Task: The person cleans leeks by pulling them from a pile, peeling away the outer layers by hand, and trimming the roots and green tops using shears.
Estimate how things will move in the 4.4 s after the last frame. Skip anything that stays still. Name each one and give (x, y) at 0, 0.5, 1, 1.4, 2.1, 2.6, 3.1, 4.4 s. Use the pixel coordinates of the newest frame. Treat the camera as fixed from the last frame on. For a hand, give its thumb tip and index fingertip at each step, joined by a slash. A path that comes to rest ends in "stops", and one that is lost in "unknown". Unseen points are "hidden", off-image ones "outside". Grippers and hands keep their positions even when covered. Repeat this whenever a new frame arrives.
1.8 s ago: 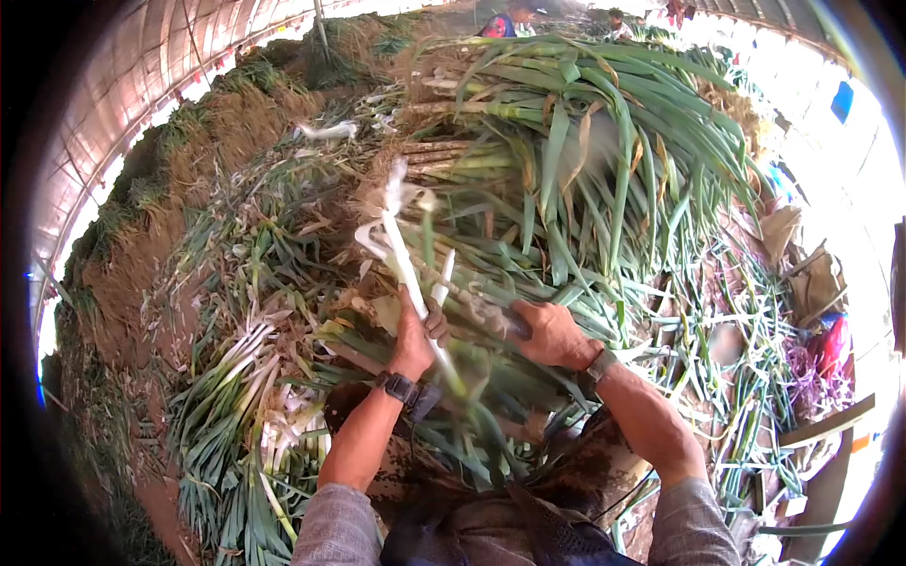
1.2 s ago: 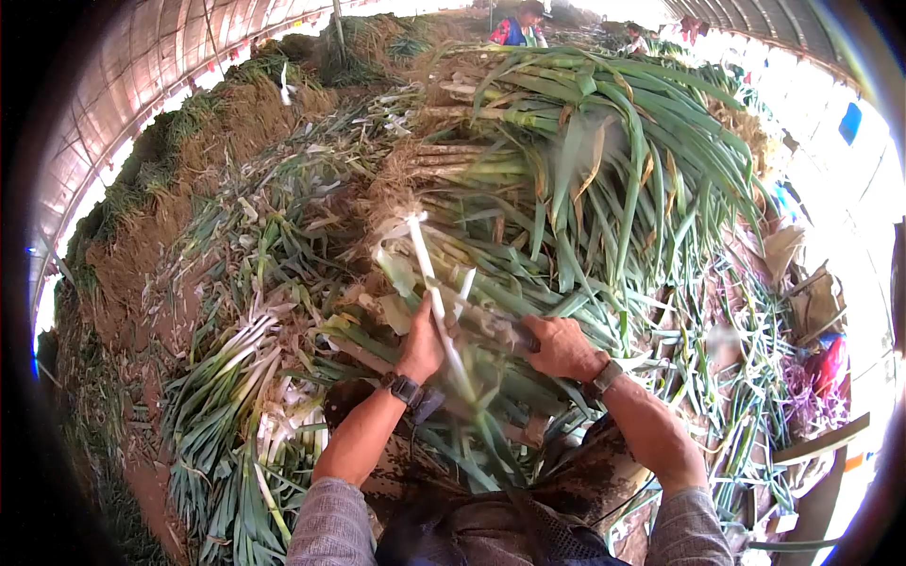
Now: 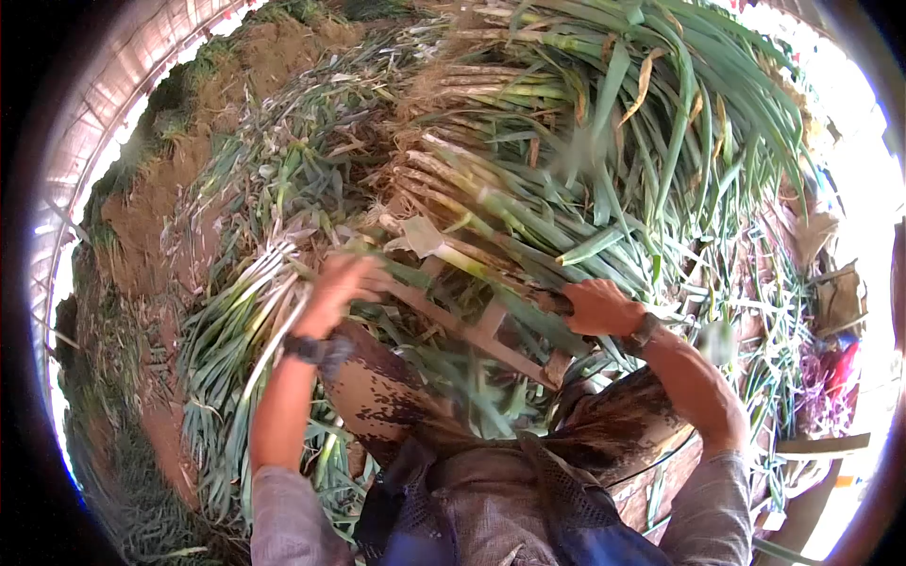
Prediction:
dark-handled metal trimming tool: (545, 299) (507, 274) (532, 288) (535, 289) (509, 281) (510, 275) (518, 276) (551, 308)
thick leek with broad leaves: (495, 279) (484, 267) (509, 297) (518, 303) (513, 300) (516, 300) (517, 298) (426, 288)
left hand: (371, 251)/(378, 257) (449, 256)/(453, 253) (480, 276)/(485, 277) (501, 292)/(506, 300) (498, 280)/(502, 290) (500, 282)/(503, 294) (505, 285)/(510, 285) (352, 227)/(380, 226)
right hand: (570, 313)/(577, 299) (533, 285)/(532, 268) (554, 300)/(551, 277) (561, 299)/(555, 275) (533, 295)/(532, 277) (531, 287)/(526, 271) (533, 284)/(529, 265) (572, 326)/(571, 307)

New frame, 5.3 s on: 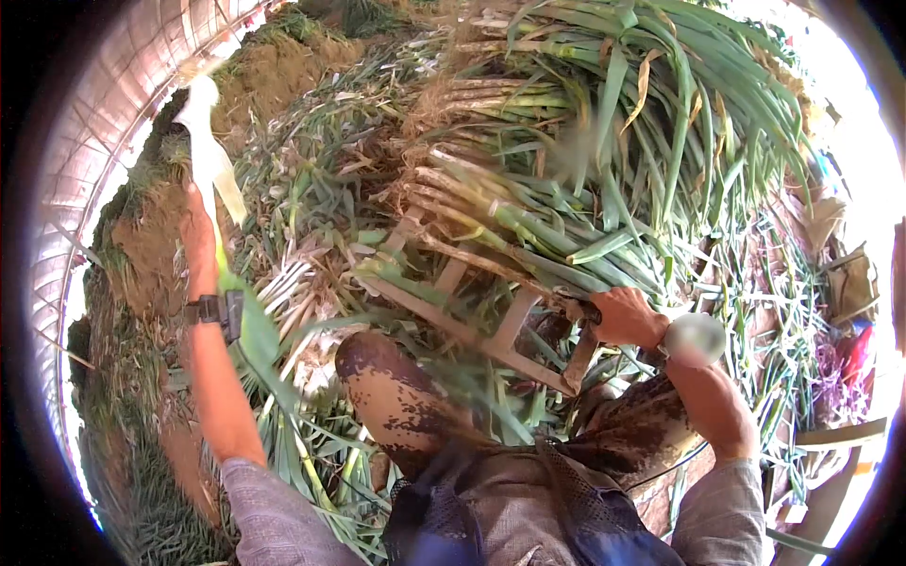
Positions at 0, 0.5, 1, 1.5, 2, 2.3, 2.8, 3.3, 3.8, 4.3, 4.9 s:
dark-handled metal trimming tool: (571, 306) (593, 317) (610, 336) (597, 324) (564, 325) (543, 315) (551, 317) (561, 315) (559, 304) (547, 287) (551, 284)
thick leek with broad leaves: (224, 269) (275, 392) (278, 413) stops
long leek with brown roots: (521, 280) (521, 280) (521, 280) (505, 280) (494, 311) (486, 306) (487, 308) (490, 306) (501, 309) (508, 303) (520, 304)
left hand: (191, 187)/(208, 202) (274, 290)/(272, 291) (491, 270)/(494, 271) (477, 263)/(484, 263) (452, 267)/(471, 268) (451, 269)/(476, 271) (468, 278)/(461, 279) (467, 264)/(457, 269) (488, 275)/(487, 271) (496, 275)/(493, 273) (512, 277)/(506, 267)
right hand: (606, 320)/(602, 306) (622, 337)/(622, 322) (634, 349)/(636, 335) (617, 334)/(618, 321) (592, 337)/(590, 319) (572, 325)/(570, 306) (579, 321)/(578, 309) (588, 322)/(587, 313) (577, 320)/(583, 302) (570, 307)/(576, 288) (569, 301)/(572, 280)

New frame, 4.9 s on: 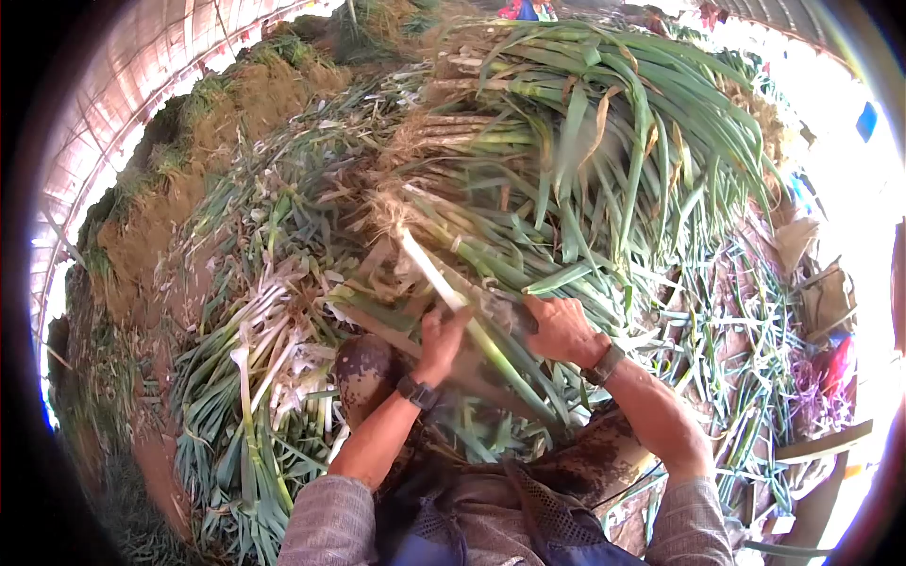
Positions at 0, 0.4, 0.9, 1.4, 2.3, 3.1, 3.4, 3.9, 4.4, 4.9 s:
dark-handled metal trimming tool: (507, 311) (507, 286) (506, 297) (507, 315) (520, 332) (507, 342) (506, 339) (506, 319) (519, 336) (524, 342)
long leek with brown roots: (474, 328) (477, 331) (471, 361) (454, 361) (266, 394) hidden hidden hidden hidden hidden
thin leek with forked leaves: hidden hidden hidden (455, 248) (455, 248) (418, 306) (426, 294) (437, 294) (462, 322) (460, 325)
left hand: (470, 305)/(466, 296) (472, 305)/(477, 305) (434, 293)/(461, 328) (411, 293)/(445, 317) (284, 287)/(286, 292) (402, 275)/(402, 281) (415, 268)/(418, 270) (406, 257)/(426, 259) (455, 312)/(455, 314) (447, 302)/(445, 306)
right hand: (524, 327)/(528, 307) (522, 305)/(526, 287) (527, 314)/(527, 291) (534, 324)/(532, 306) (545, 344)/(545, 336) (534, 353)/(532, 336) (532, 349)/(534, 333) (526, 334)/(529, 317) (539, 343)/(542, 328) (550, 350)/(551, 339)

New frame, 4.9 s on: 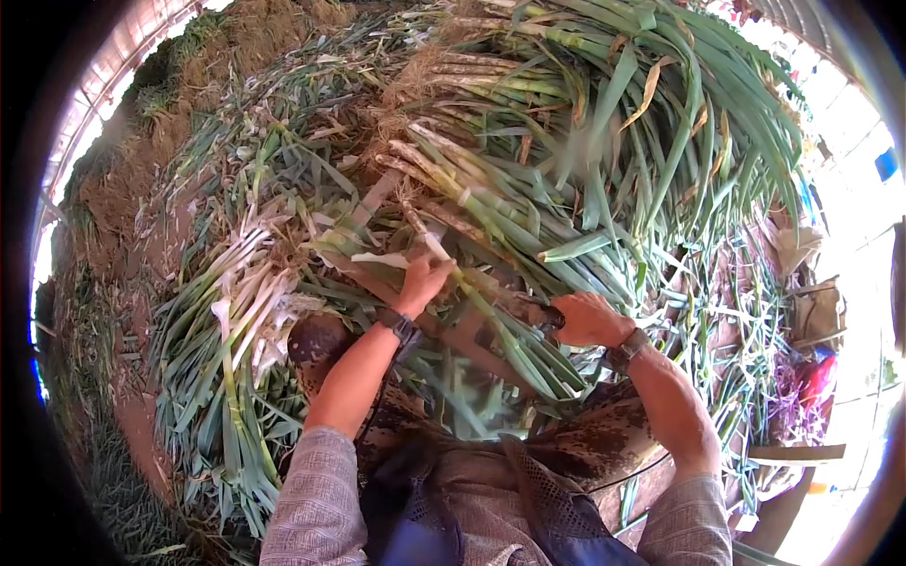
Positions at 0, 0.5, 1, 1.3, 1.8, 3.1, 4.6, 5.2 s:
dark-handled metal trimming tool: (535, 313) (541, 325) (533, 279) (541, 268) (539, 266) (528, 331) (595, 301) (549, 328)
thin leek with forked leaves: (466, 287) (430, 256) (461, 255) (479, 286) (469, 284) (366, 248) hidden hidden
large leek with yellow-green stem: hidden hidden hidden hidden hidden (488, 247) (507, 262) (457, 286)
left hand: (452, 258)/(447, 262) (405, 201)/(408, 195) (442, 216)/(449, 213) (469, 241)/(472, 241) (463, 238)/(462, 238) (326, 177)/(344, 174) (464, 220)/(467, 221) (413, 232)/(431, 233)
right hand: (563, 325)/(563, 312) (567, 331)/(568, 319) (554, 298)/(560, 271) (560, 291)/(566, 267) (553, 293)/(563, 272) (559, 339)/(552, 320) (611, 330)/(616, 322) (573, 339)/(572, 320)

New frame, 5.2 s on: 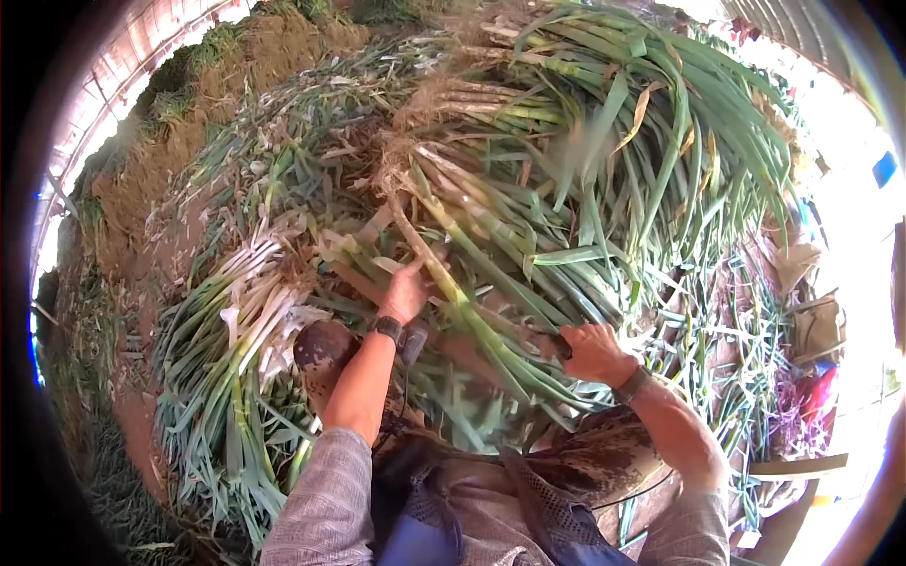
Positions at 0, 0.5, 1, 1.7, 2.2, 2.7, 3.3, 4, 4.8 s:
dark-handled metal trimming tool: (545, 341) (536, 332) (539, 328) (544, 316) (535, 302) (546, 321) (561, 321) (552, 300) (528, 281)
large leek with yellow-green stem: (459, 300) (466, 299) (466, 302) (469, 280) (474, 270) (461, 276) (480, 298) (466, 238) (469, 256)
left hand: (419, 248)/(436, 250) (438, 269)/(439, 267) (455, 272)/(442, 270) (435, 220)/(443, 226) (430, 196)/(444, 199) (431, 212)/(432, 217) (458, 236)/(459, 239) (441, 199)/(465, 207) (446, 205)/(457, 204)
right hand: (568, 351)/(567, 333) (562, 344)/(560, 329) (562, 340)/(564, 330) (563, 330)/(568, 322) (554, 313)/(559, 303) (559, 331)/(568, 323) (569, 331)/(577, 327) (566, 312)/(575, 296) (543, 290)/(551, 275)

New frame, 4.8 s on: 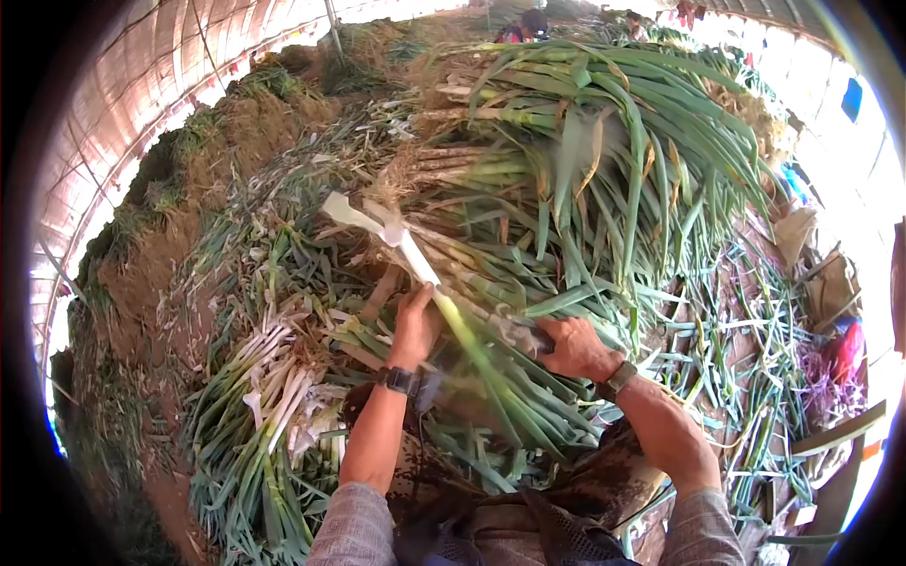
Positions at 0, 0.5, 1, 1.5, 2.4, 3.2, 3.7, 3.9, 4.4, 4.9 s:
dark-handled metal trimming tool: (520, 335) (521, 330) (512, 327) (511, 330) (533, 387) (518, 389) (518, 395) (511, 391) (510, 390) (506, 367)
large leek with yellow-green stem: (457, 325) (472, 361) (463, 368) (446, 351) (434, 354) (438, 344) (439, 355) (438, 359) (436, 358) (429, 354)
left hand: (429, 281)/(440, 277) (433, 289)/(456, 303) (426, 293)/(453, 314) (396, 274)/(424, 284) (414, 303)/(426, 315) (414, 293)/(430, 299) (441, 349)/(431, 343) (430, 349)/(432, 345) (431, 354)/(431, 343) (422, 326)/(417, 326)
right hand: (535, 342)/(541, 325) (541, 340)/(544, 320) (529, 339)/(532, 317) (527, 343)/(532, 324) (558, 391)/(550, 368) (546, 396)/(544, 380) (546, 401)/(546, 386) (542, 397)/(542, 381) (539, 397)/(539, 383) (527, 379)/(537, 366)

